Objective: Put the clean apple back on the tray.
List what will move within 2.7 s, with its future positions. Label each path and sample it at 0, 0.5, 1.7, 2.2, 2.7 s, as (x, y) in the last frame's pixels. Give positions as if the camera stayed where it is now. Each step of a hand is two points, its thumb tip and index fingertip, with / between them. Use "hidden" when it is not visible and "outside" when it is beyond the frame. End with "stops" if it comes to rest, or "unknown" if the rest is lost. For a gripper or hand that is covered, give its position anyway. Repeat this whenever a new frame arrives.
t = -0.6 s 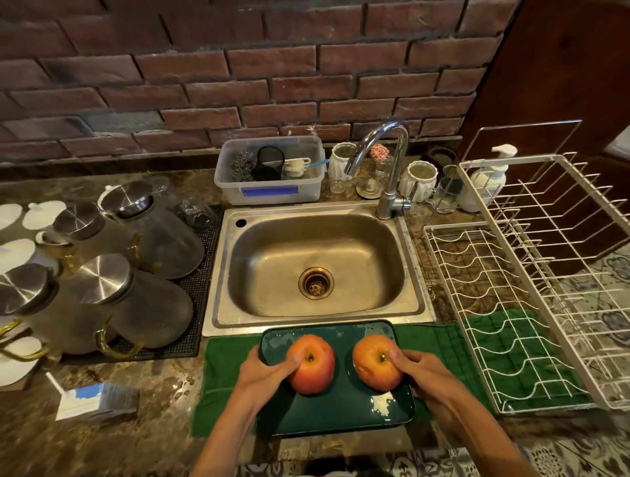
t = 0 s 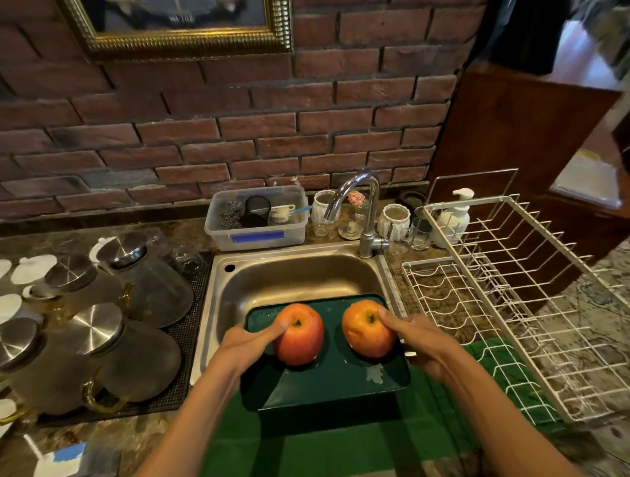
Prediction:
dark green tray: (327, 354) (344, 291) (527, 233) (525, 237) (522, 237)
red apple: (298, 334) (314, 263) (493, 212) (491, 216) (489, 216)
orange-yellow apple: (369, 329) (394, 261) (567, 203) (563, 210) (560, 209)
left hand: (290, 317)/(256, 325) (313, 240)/(277, 259) (508, 182)/(433, 208) (506, 189)/(436, 216) (496, 190)/(442, 221)
right hand: (376, 312)/(379, 328) (404, 235)/(405, 256) (598, 175)/(563, 208) (594, 181)/(558, 214) (592, 181)/(556, 215)

